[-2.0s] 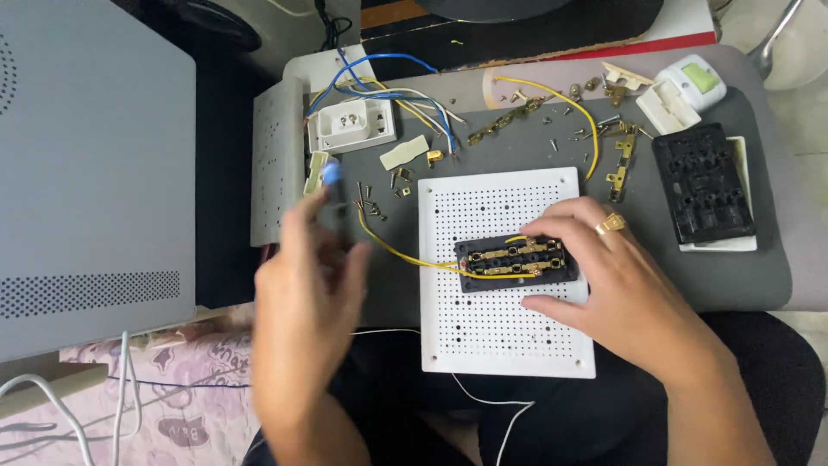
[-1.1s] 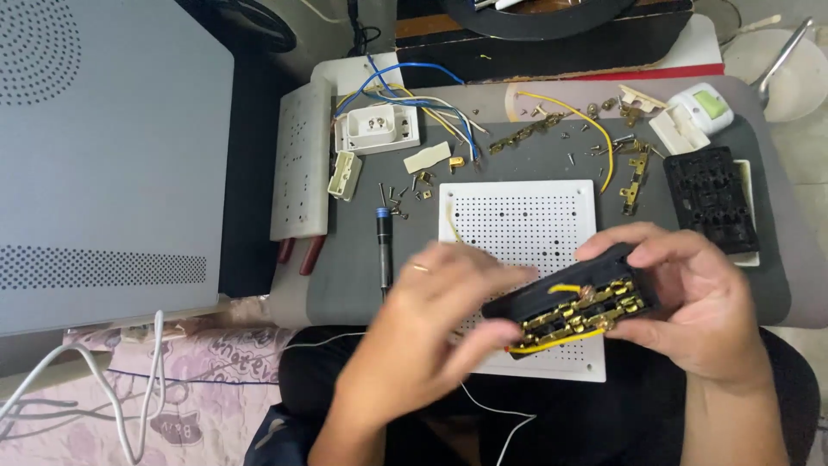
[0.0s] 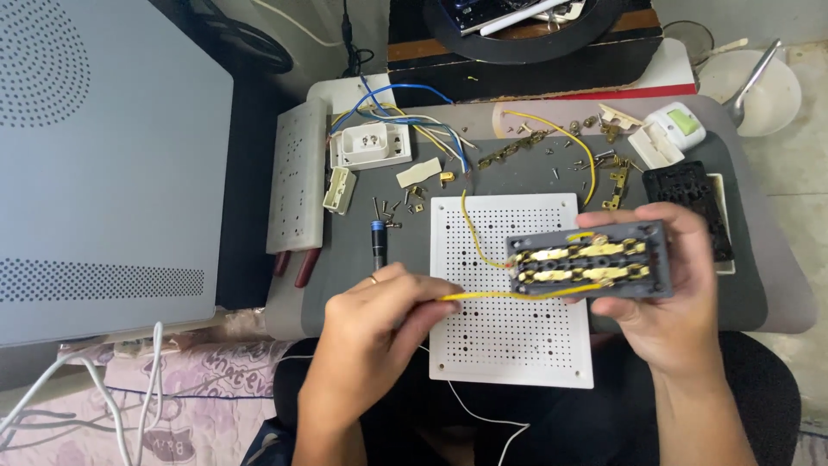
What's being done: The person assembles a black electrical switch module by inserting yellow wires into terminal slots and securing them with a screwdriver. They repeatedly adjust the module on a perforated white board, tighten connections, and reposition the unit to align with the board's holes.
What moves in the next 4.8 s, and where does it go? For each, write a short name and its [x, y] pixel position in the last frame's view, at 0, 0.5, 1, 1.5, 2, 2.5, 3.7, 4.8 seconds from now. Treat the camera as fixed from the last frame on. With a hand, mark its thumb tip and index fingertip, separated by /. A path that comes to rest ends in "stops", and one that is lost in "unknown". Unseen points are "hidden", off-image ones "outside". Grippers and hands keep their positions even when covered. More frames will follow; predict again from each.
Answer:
black switch module with yellow wires: [589, 263] [537, 293] [542, 288] [537, 296] [538, 296] [552, 293] [543, 291] [543, 298]
left hand: [451, 304]/[453, 298] [485, 324]/[480, 312] [506, 332]/[497, 321] [501, 317]/[489, 312] [509, 328]/[497, 321] [533, 345]/[522, 314] [524, 369]/[531, 355] [537, 395]/[531, 367]
right hand: [600, 315]/[639, 220] [538, 348]/[572, 252] [537, 333]/[597, 258] [533, 347]/[588, 270] [538, 347]/[592, 267] [567, 346]/[604, 253] [564, 340]/[599, 258] [561, 346]/[593, 264]

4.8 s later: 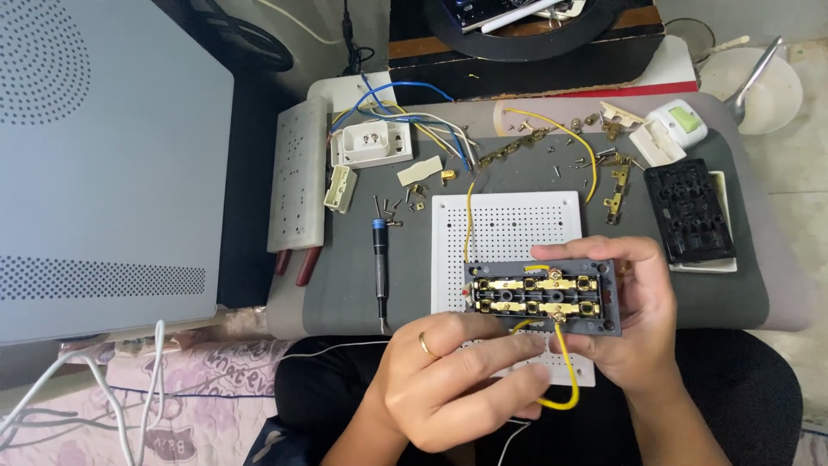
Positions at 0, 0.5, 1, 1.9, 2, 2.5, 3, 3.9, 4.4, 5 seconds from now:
black switch module with yellow wires: [543, 296] [543, 288] [559, 275] [572, 278] [582, 275] [621, 273] [536, 279] [513, 323] [509, 296] [517, 319]
left hand: [537, 392]/[532, 365] [530, 315]/[523, 313] [567, 348]/[549, 322] [460, 357]/[450, 348] [470, 360]/[452, 329] [537, 357]/[541, 338] [501, 376]/[487, 360] [504, 384]/[533, 272] [475, 353]/[517, 253] [471, 351]/[515, 280]
right hand: [561, 344]/[593, 262] [564, 333]/[596, 255] [584, 322]/[609, 243] [606, 321]/[621, 229] [623, 308]/[622, 209] [682, 255]/[625, 185] [564, 247]/[532, 218] [560, 284]/[533, 267] [536, 323]/[520, 249] [530, 365]/[518, 293]

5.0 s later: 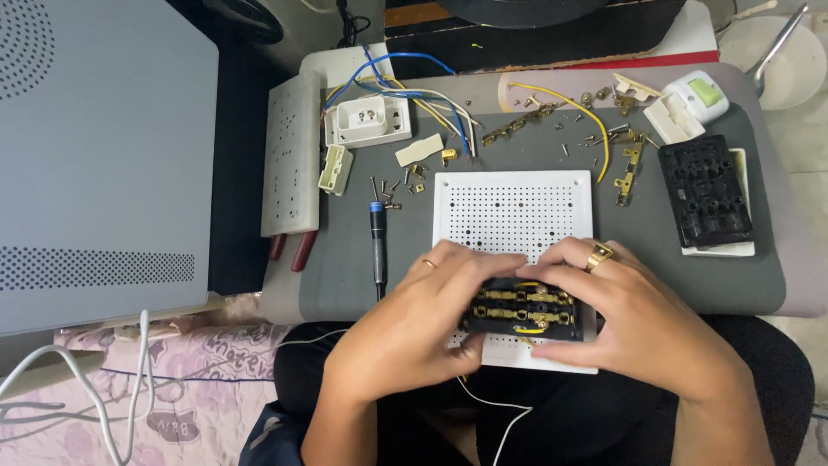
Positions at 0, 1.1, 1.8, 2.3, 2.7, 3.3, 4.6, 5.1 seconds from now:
black switch module with yellow wires: [523, 308] [527, 294] [513, 310] [512, 308] [512, 313] [508, 317] [508, 317] [514, 327]
left hand: [474, 342]/[522, 269] [444, 293]/[448, 297] [468, 337]/[466, 268] [461, 334]/[458, 281] [459, 335]/[461, 276] [458, 332]/[456, 282] [461, 324]/[453, 277] [446, 300]/[448, 271]
right hand: [535, 355]/[524, 281] [539, 331]/[536, 264] [526, 352]/[525, 289] [567, 341]/[549, 285] [558, 340]/[551, 290] [555, 343]/[547, 287] [558, 343]/[549, 295] [618, 397]/[578, 330]

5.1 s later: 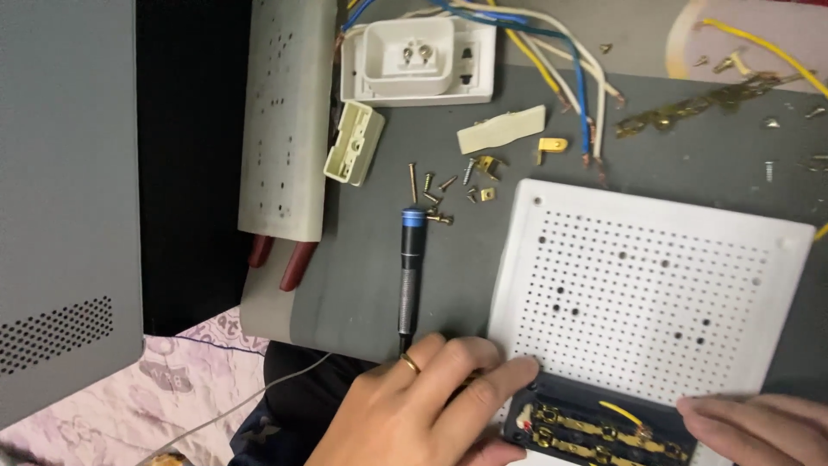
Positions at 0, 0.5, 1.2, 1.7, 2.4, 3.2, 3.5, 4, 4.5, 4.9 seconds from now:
black switch module with yellow wires: [602, 427] [606, 435] [606, 430] [595, 429] [604, 429] [615, 433] [648, 424] [610, 440] outside outside
left hand: [529, 440]/[529, 361] [514, 432]/[527, 359] [514, 404]/[524, 354] [491, 440]/[496, 357] [531, 422]/[524, 356] [533, 436]/[535, 360] [509, 433]/[520, 354] outside/[533, 381] outside outside
right hand: outside/[678, 416] outside/[698, 424] outside/[684, 404] outside/[692, 399] outside/[683, 402] outside/[706, 408] [741, 455]/[731, 382] outside/[672, 383] outside/[735, 417] outside/[745, 443]

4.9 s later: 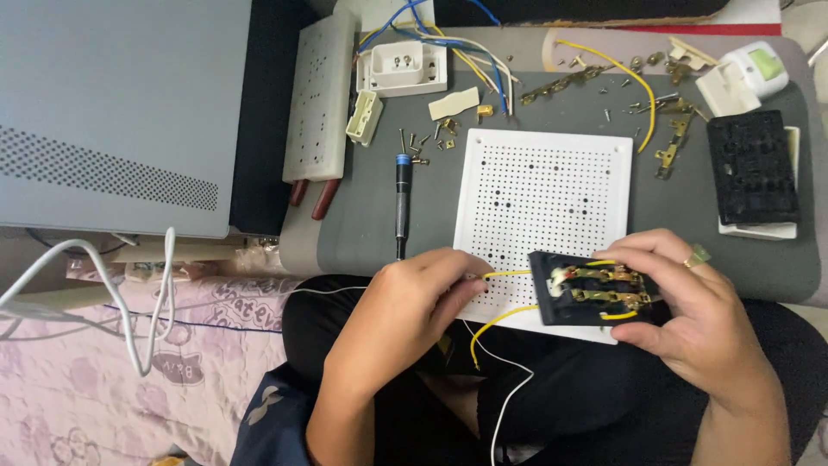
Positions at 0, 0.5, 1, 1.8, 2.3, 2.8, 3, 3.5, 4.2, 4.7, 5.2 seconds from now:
black switch module with yellow wires: [595, 290] [620, 280] [629, 278] [627, 276] [623, 278] [624, 273] [623, 271] [610, 268] [626, 258] [620, 253] [626, 237]
left hand: [480, 285]/[478, 281] [464, 254]/[457, 258] [491, 234]/[500, 225] [500, 244]/[506, 235] [491, 248]/[494, 237] [500, 252]/[500, 240] [500, 256]/[500, 245] [509, 252]/[506, 242] [516, 246]/[518, 238] [509, 239]/[511, 236] [501, 255]/[498, 223]
right hand: [612, 337]/[606, 257] [646, 326]/[625, 250] [658, 326]/[635, 248] [653, 324]/[635, 247] [650, 326]/[630, 248] [647, 324]/[630, 248] [646, 321]/[630, 245] [638, 313]/[623, 261] [670, 305]/[622, 279] [660, 290]/[620, 267] [661, 277]/[628, 249]

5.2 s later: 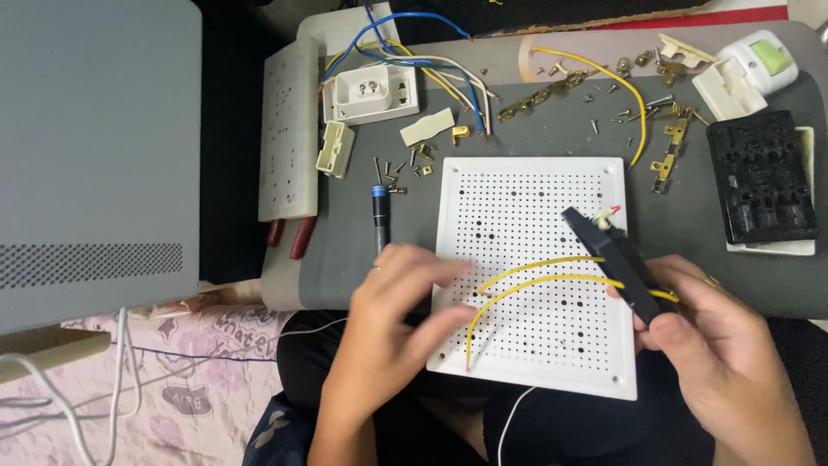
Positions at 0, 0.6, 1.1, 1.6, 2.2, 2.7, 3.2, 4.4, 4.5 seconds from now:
black switch module with yellow wires: [618, 267] [644, 258] [605, 279] [582, 308] [537, 331] [529, 327] [528, 318] [528, 304] [529, 303]
left hand: [474, 311]/[471, 271] [505, 339]/[514, 371] [506, 354]/[514, 368] [498, 349]/[503, 341] [503, 349]/[506, 316] [500, 357]/[505, 328] [462, 463]/outside [554, 375]/[543, 364] [559, 388]/[542, 365]
right hand: [657, 316]/[623, 277] [681, 298]/[660, 257] [627, 324]/[618, 275] [606, 348]/[615, 285] [553, 365]/[567, 299] [541, 358]/[558, 299] [546, 351]/[563, 289] [581, 315]/[568, 282] [585, 313]/[568, 281]

